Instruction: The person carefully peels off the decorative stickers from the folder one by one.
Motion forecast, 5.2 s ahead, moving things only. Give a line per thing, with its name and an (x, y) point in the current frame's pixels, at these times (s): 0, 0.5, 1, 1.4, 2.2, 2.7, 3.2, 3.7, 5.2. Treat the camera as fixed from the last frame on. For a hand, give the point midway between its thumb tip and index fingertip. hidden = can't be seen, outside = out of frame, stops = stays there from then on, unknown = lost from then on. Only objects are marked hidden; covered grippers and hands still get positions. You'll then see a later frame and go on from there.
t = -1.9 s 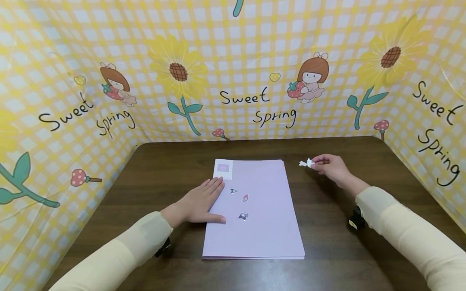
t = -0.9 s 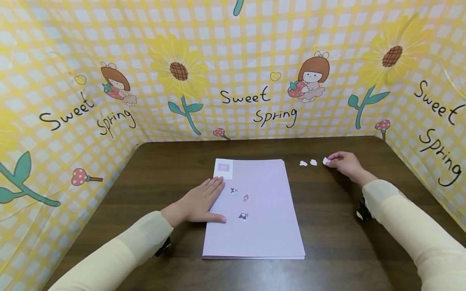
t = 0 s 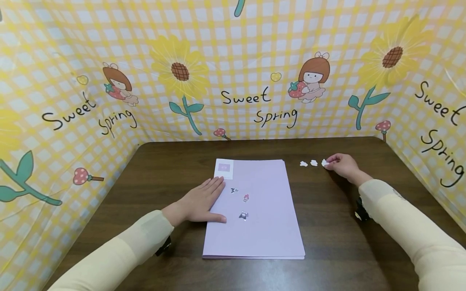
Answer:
right hand: (317, 164) (317, 165) (317, 164) (317, 162) (295, 165) (272, 177) (253, 189) (240, 203) (235, 215)

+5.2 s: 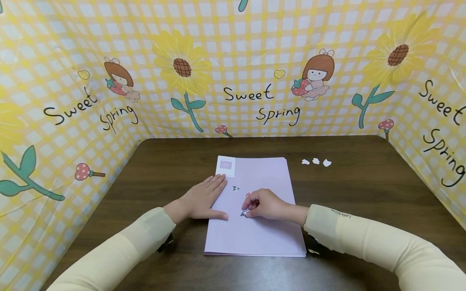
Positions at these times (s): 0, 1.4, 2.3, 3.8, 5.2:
right hand: (237, 212) (238, 212) (236, 210) (239, 211) (248, 206)

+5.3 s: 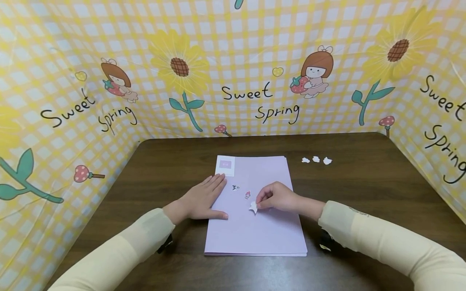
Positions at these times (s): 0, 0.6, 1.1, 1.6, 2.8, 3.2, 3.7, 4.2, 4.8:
dark purple cartoon sticker: (253, 207) (261, 200) (271, 192) (288, 176) (336, 156) (339, 158) stops
right hand: (249, 205) (255, 197) (265, 189) (281, 175) (328, 154) (331, 157) stops

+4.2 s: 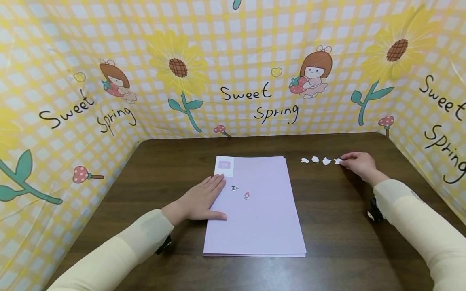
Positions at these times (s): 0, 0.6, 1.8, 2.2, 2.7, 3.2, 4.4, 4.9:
right hand: (330, 161) (330, 158) (263, 176) (246, 185) (239, 193) stops

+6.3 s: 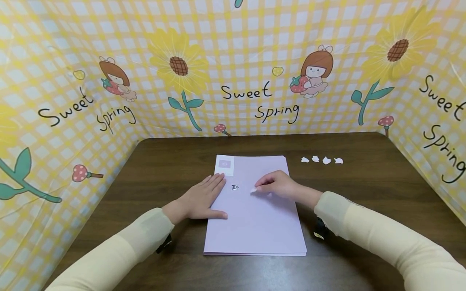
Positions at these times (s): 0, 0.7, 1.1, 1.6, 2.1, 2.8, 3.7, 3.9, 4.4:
pink cartoon sticker: (253, 190) (282, 171) (305, 160) (335, 152) (350, 154) (350, 157) stops
right hand: (248, 188) (276, 171) (299, 160) (327, 152) (340, 155) (340, 158) stops

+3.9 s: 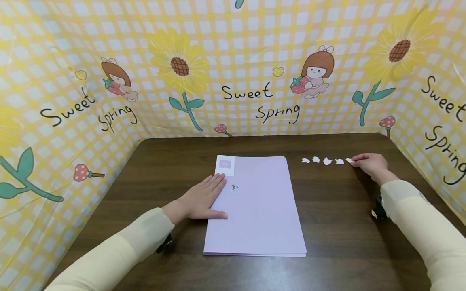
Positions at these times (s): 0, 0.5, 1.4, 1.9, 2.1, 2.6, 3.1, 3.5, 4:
right hand: (342, 161) (342, 162) (331, 157) (297, 162) (283, 166) (251, 174) (233, 181) (228, 185) (227, 188)

